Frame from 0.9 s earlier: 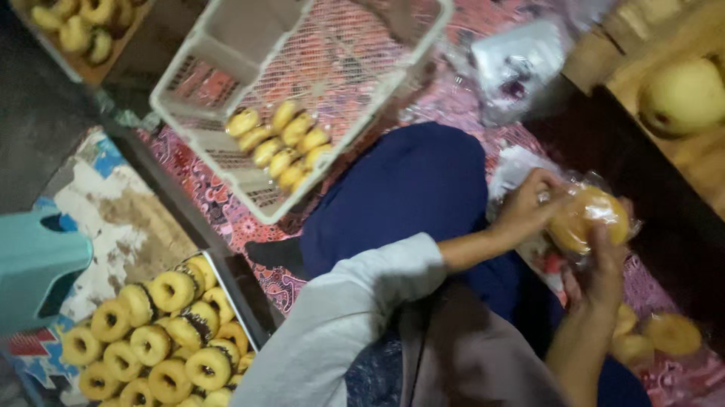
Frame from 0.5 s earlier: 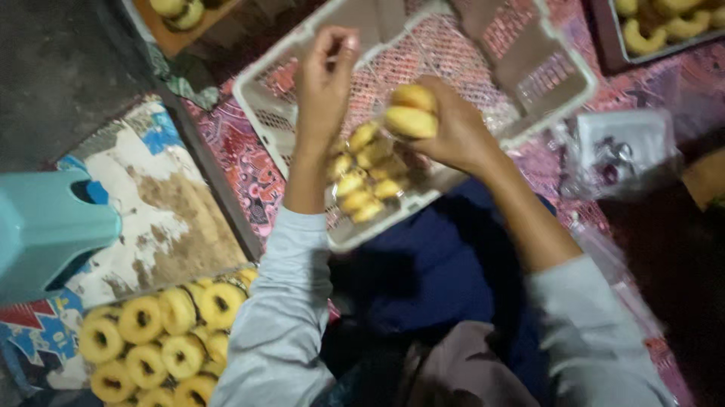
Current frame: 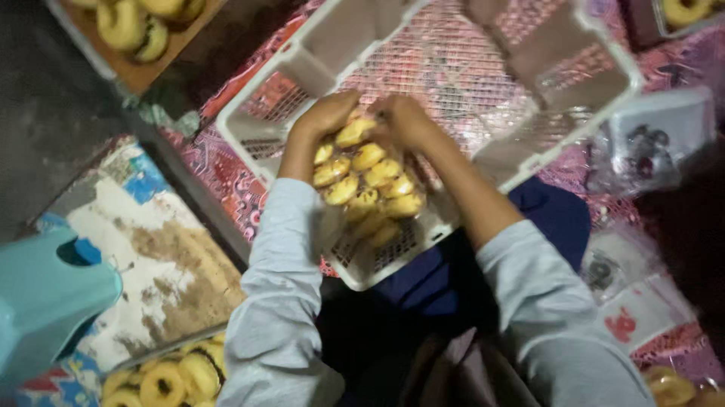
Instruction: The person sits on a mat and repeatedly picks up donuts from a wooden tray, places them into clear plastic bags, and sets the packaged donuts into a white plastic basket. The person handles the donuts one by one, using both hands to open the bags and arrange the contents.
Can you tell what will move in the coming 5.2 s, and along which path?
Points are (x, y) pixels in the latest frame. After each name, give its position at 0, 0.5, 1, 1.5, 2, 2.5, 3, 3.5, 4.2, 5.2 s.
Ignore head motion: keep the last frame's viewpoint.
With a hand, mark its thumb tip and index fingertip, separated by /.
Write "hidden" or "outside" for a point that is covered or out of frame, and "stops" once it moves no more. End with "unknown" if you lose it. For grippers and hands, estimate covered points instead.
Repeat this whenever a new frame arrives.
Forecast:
pair of bagged donuts: (353, 131) (349, 140) (333, 133) stops
bagged yellow donut: (724, 402) (724, 402) outside (650, 390) (658, 359) (721, 394) outside outside outside outside
bagged yellow donut: outside outside outside outside (694, 406) outside outside outside outside (690, 374)
bagged yellow donut: (668, 388) (668, 388) (668, 388) (668, 388) (668, 388) (663, 376) (659, 365) (682, 355) (638, 344) (613, 345)
left hand: (357, 95)/(354, 108) (365, 137)/(358, 109) (561, 219)/(575, 184) (653, 390)/(649, 381) (658, 330)/(654, 329) (687, 361)/(697, 339) (661, 369)/(658, 350) (695, 362)/(713, 355) (677, 382)/(690, 373) (670, 339)/(666, 302)
right hand: (373, 130)/(374, 119) (681, 333)/(683, 319) outside outside outside/(691, 397) outside/(718, 381) outside outside/(709, 375) outside/(677, 391) (690, 391)/(719, 384)

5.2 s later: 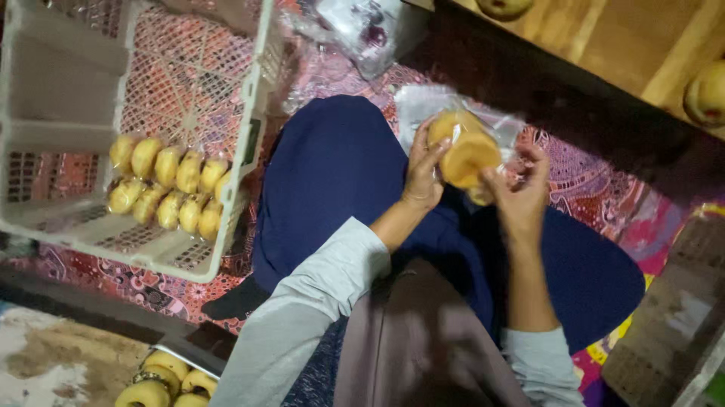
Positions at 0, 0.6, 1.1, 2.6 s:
bagged yellow donut: (452, 132) (167, 78) (157, 120) (190, 130)
bagged yellow donut: (470, 159) (268, 93) (228, 136) (212, 134)
bagged yellow donut: (480, 193) (480, 193) (480, 193) (313, 163)
left hand: (447, 142)/(442, 116) (268, 105)/(234, 63) (222, 148)/(201, 119) (302, 183)/(300, 146)
right hand: (482, 173)/(505, 154) (274, 121)/(260, 48) (231, 122)/(226, 116) (330, 169)/(325, 142)

